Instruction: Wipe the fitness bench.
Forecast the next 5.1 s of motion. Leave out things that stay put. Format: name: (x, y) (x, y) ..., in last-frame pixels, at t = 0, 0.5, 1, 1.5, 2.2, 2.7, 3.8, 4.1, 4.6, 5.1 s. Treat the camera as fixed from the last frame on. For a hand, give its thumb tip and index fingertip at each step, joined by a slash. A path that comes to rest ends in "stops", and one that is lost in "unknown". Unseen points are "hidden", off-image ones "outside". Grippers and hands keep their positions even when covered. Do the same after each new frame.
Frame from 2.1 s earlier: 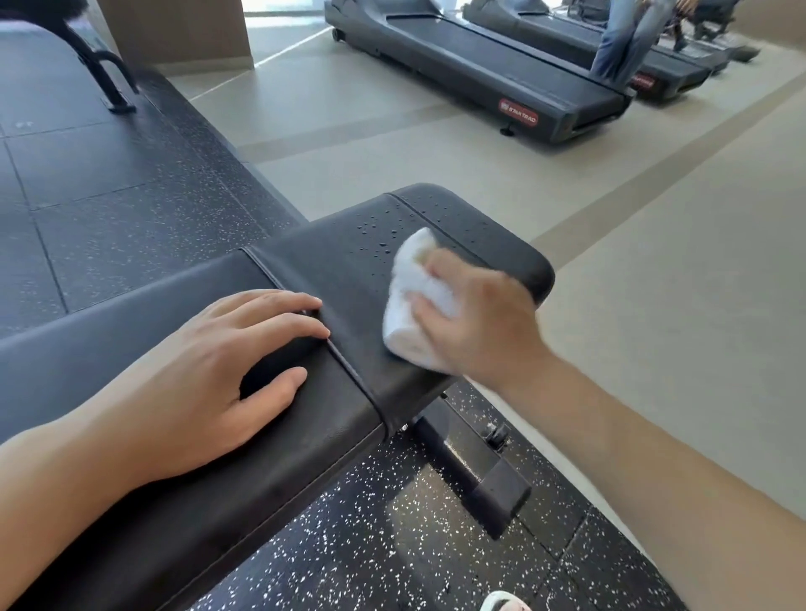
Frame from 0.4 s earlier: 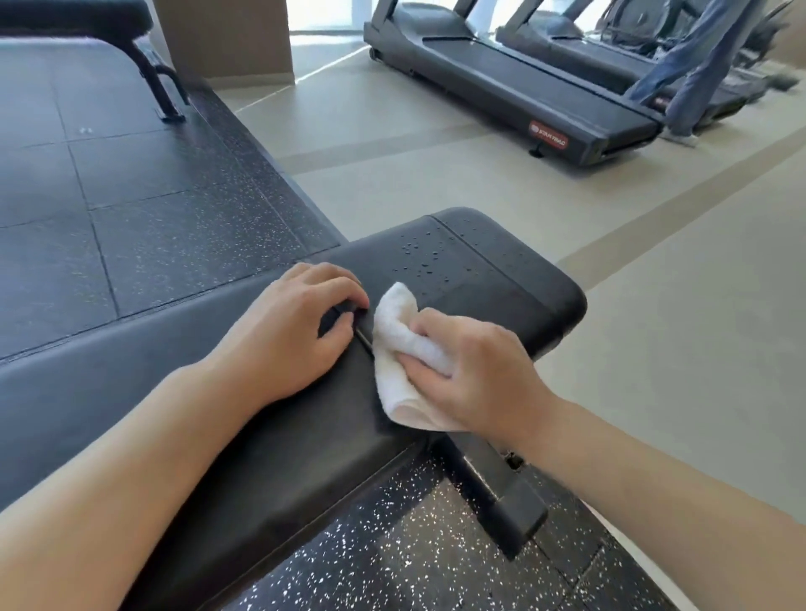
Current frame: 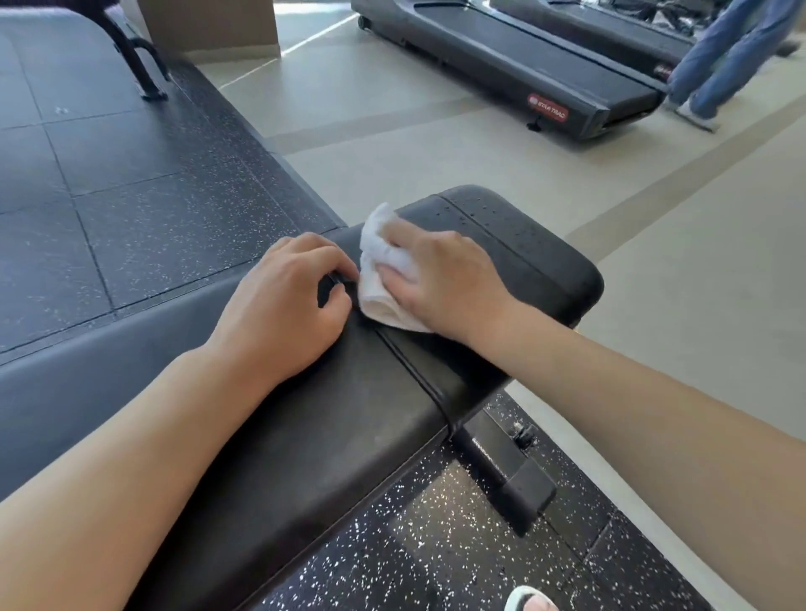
white cleaning cloth: (384, 271) (408, 208) (449, 273) (394, 199) (459, 255) (342, 256) (385, 240) (392, 271) (412, 198) (479, 284)
left hand: (333, 291)/(353, 284) (334, 283)/(352, 285) (323, 278)/(346, 286) (310, 270)/(318, 252) (303, 269)/(308, 250) (276, 270)/(309, 253) (283, 257)/(309, 244) (339, 266)/(349, 243) (408, 257)/(413, 245) (420, 259)/(414, 245)
right hand: (384, 262)/(381, 227) (403, 193)/(406, 182) (441, 274)/(456, 269) (395, 182)/(405, 187) (453, 241)/(440, 216) (339, 241)/(339, 221) (376, 230)/(382, 212) (394, 259)/(394, 242) (413, 185)/(414, 177) (477, 274)/(480, 259)

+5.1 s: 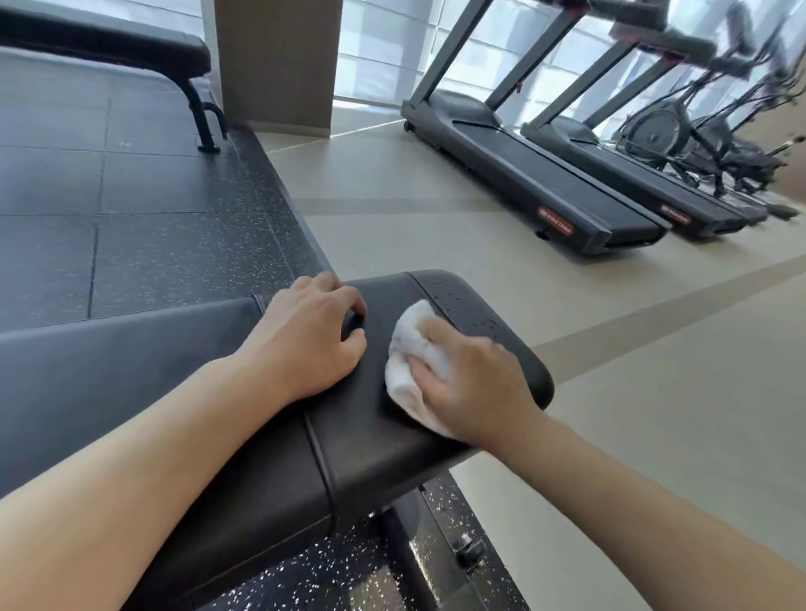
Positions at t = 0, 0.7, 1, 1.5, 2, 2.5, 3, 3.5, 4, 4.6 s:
white cleaning cloth: (414, 365) (425, 353) (406, 312) (477, 321) (455, 333) (439, 262) (464, 345) (486, 296) (502, 309) (492, 381)
left hand: (362, 328)/(363, 314) (401, 343)/(395, 355) (372, 340)/(382, 325) (393, 341)/(397, 330) (390, 348)/(396, 326) (386, 339)/(394, 329) (382, 341)/(394, 331) (383, 341)/(395, 331) (384, 341)/(394, 330) (379, 332)/(394, 331)
right hand: (413, 354)/(421, 340) (418, 341)/(428, 332) (405, 299)/(417, 277) (469, 315)/(478, 306) (454, 329)/(463, 322) (438, 251)/(450, 265) (460, 341)/(478, 337) (484, 286)/(492, 295) (502, 295)/(512, 312) (486, 374)/(510, 380)

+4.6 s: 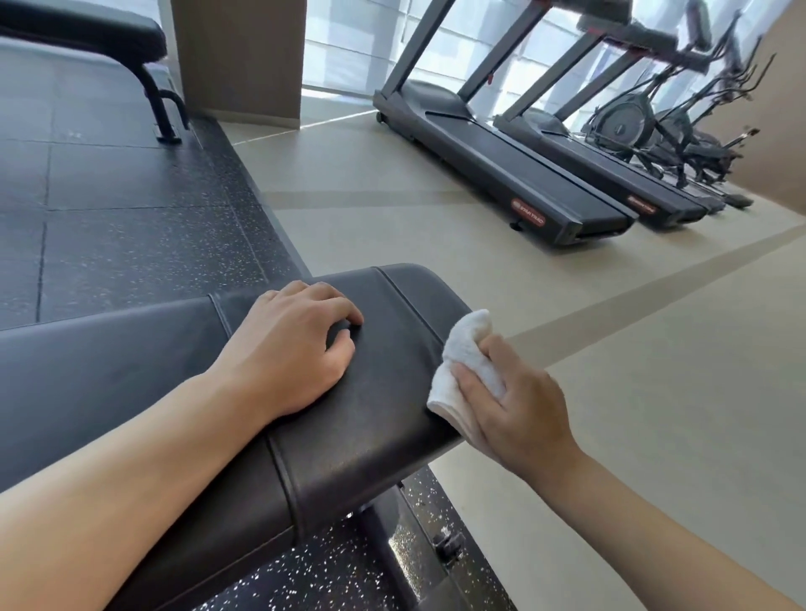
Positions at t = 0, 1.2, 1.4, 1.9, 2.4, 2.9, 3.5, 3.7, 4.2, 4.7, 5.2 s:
white cleaning cloth: (462, 375) (304, 276) (291, 340) (277, 309) (314, 363) (311, 376) (318, 357) (330, 287) (287, 300) outside outside
left hand: (344, 329)/(362, 328) (221, 356)/(249, 353) (219, 352)/(248, 346) (208, 347)/(242, 345) (215, 344)/(236, 345) (215, 353)/(238, 346) (188, 349)/(214, 349) (191, 353)/(214, 350) (8, 425)/(49, 377) outside outside
right hand: (456, 369)/(480, 374) (305, 276)/(317, 272) (282, 349)/(291, 316) (283, 318)/(285, 290) (297, 363)/(299, 342) (296, 376)/(309, 355) (307, 352)/(317, 337) (322, 266)/(339, 269) (276, 282)/(295, 281) outside outside

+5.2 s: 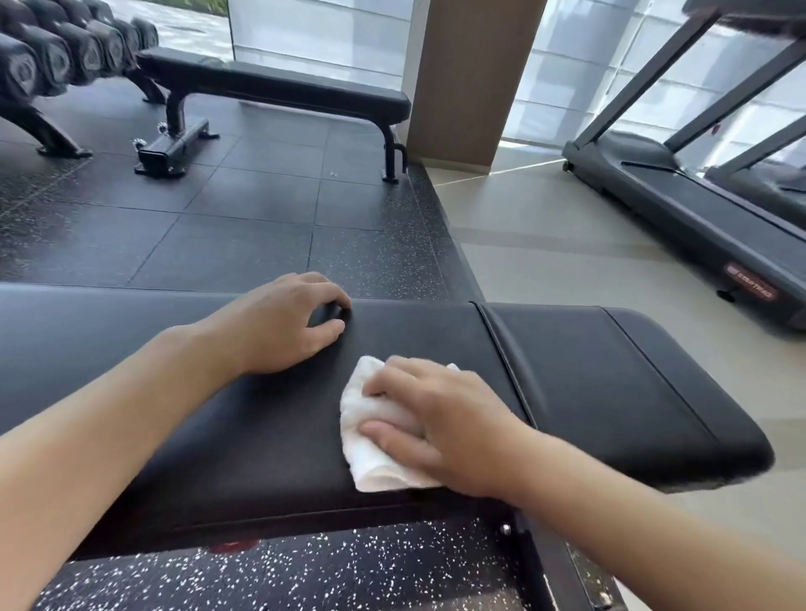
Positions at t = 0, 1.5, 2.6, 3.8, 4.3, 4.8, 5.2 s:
white cleaning cloth: (384, 425) (553, 314) (454, 313) (294, 363) (423, 250) outside hidden
left hand: (340, 322)/(350, 310) (469, 357)/(480, 332) (383, 361)/(401, 330) (62, 405)/(94, 379) (100, 147)/(151, 175) unknown
right hand: (367, 425)/(376, 403) (555, 298)/(566, 304) (449, 294)/(460, 296) (281, 363)/(302, 358) (429, 223)/(434, 240) outside unknown

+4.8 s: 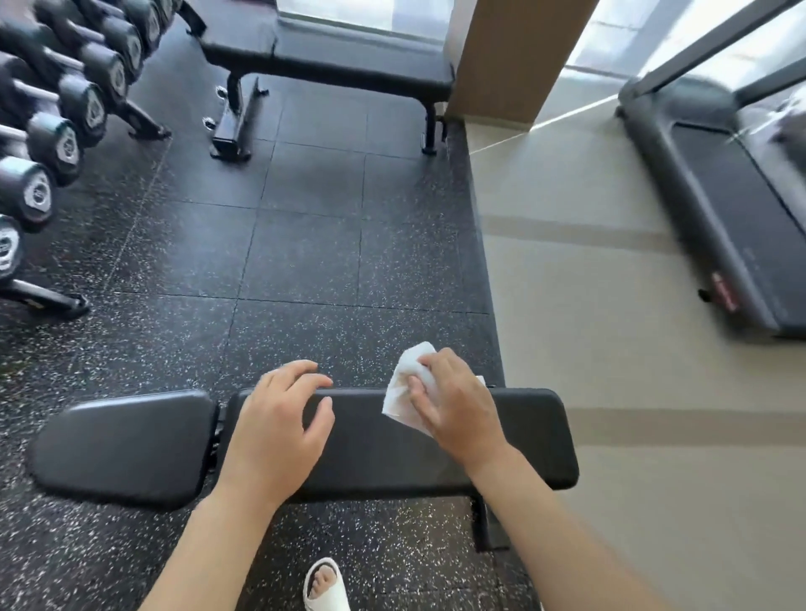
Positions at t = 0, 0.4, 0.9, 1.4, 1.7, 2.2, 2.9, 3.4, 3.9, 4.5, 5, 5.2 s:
white cleaning cloth: (413, 387) (482, 334) (610, 199) (509, 284) (203, 506) hidden hidden hidden outside hidden outside outside
left hand: (324, 401)/(327, 388) (316, 349)/(317, 319) (389, 261)/(322, 175) unknown
right hand: (417, 379)/(421, 373) (497, 312)/(505, 304) (625, 173)/(632, 156) (523, 241)/(522, 200) (199, 410)/(191, 320) unknown

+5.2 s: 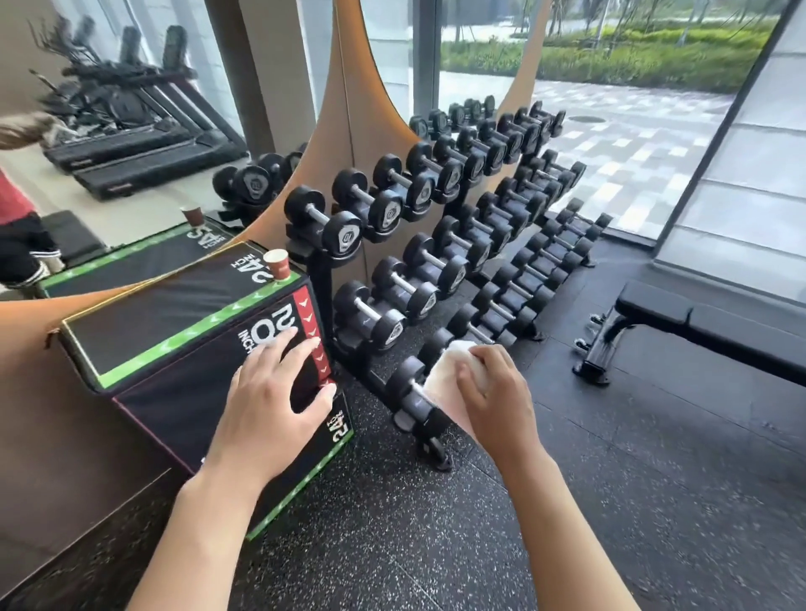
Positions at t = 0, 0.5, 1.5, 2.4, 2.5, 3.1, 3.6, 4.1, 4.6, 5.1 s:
white cleaning cloth: (452, 383) (461, 339) (507, 273) (714, 274) (723, 273) (735, 216) (744, 185) (789, 170) (773, 165) (730, 148)
left hand: (329, 386)/(317, 341) (362, 321)/(357, 288) (427, 243)/(434, 224) (637, 241)/(644, 220) (650, 239)/(659, 219) (676, 192)/(682, 178) (688, 179)/(693, 165) (733, 162)/(733, 150) (728, 156)/(726, 145) (696, 140)/(698, 130)
right hand: (461, 363)/(465, 357) (469, 322)/(475, 317) (517, 262)/(523, 258) (729, 263)/(734, 263) (738, 265)/(743, 265) (748, 207)/(755, 208) (752, 172)/(759, 180) (798, 160)/(800, 166) (780, 157)/(783, 158) (734, 141)/(741, 141)

